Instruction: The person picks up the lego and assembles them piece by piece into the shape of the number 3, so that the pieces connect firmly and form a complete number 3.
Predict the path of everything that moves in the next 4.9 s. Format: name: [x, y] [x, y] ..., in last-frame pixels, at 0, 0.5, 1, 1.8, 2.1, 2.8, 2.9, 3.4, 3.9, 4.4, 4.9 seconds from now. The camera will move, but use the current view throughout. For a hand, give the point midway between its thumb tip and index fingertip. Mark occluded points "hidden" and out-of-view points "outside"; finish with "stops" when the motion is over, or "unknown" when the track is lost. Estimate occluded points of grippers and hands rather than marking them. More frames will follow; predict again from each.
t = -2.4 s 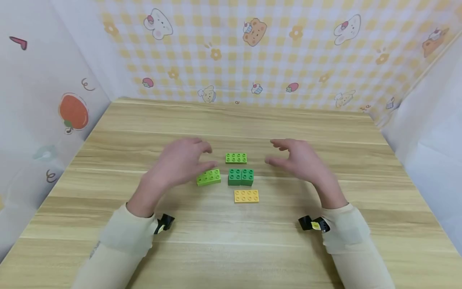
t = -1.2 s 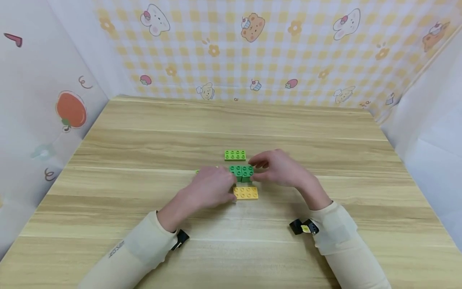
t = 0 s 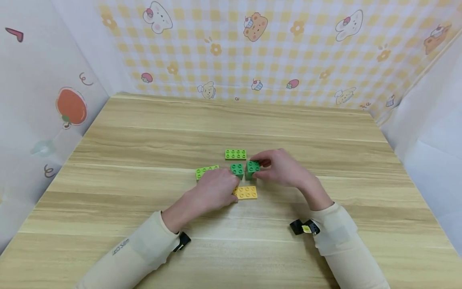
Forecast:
dark green 2x2 lego brick: [253, 169] [253, 171] [251, 180] [250, 183] [250, 184] stops
right hand: [250, 169] [249, 172] [249, 182] [248, 186] [249, 187] [247, 189] stops

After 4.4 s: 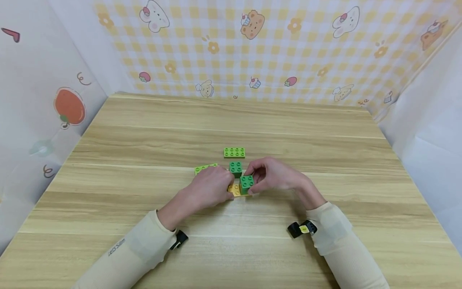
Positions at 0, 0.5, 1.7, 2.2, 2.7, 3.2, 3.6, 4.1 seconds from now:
left hand: [227, 198] [227, 199] [227, 197] [209, 167] [207, 168] [205, 173] stops

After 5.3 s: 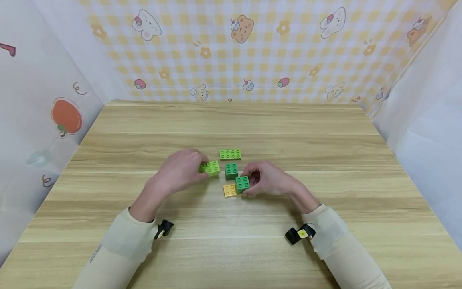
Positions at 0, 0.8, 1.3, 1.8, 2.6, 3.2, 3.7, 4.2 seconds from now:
lime green flat 2x4 lego plate: [209, 169] [224, 173] [232, 177] [235, 178] [235, 179] stops
left hand: [204, 172] [220, 174] [230, 177] [231, 179] [234, 181] stops

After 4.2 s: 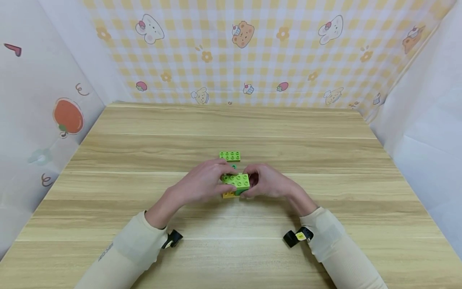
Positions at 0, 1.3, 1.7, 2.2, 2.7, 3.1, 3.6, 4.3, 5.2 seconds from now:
left hand: [235, 183] [232, 184] [233, 184] [233, 184] [233, 184] [228, 171] stops

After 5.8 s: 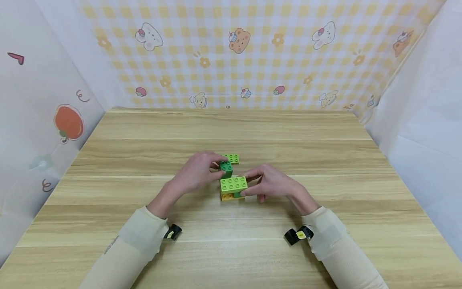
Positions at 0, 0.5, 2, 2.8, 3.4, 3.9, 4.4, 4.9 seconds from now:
dark green 2x2 lego brick: [226, 169] [226, 166] [233, 167] [238, 170] [240, 173] stops
left hand: [224, 169] [224, 166] [231, 167] [235, 173] [236, 175] stops

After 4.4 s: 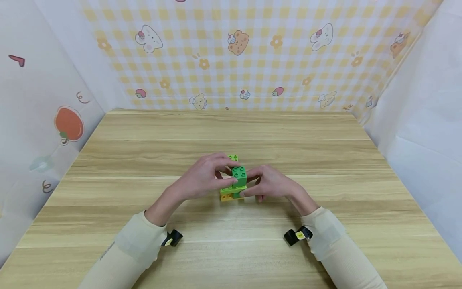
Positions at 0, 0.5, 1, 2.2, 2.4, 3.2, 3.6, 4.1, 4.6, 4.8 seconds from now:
left hand: [237, 177] [237, 178] [237, 179] [235, 180] [235, 182] [234, 183] [235, 183] [230, 178] [216, 160] [219, 159]

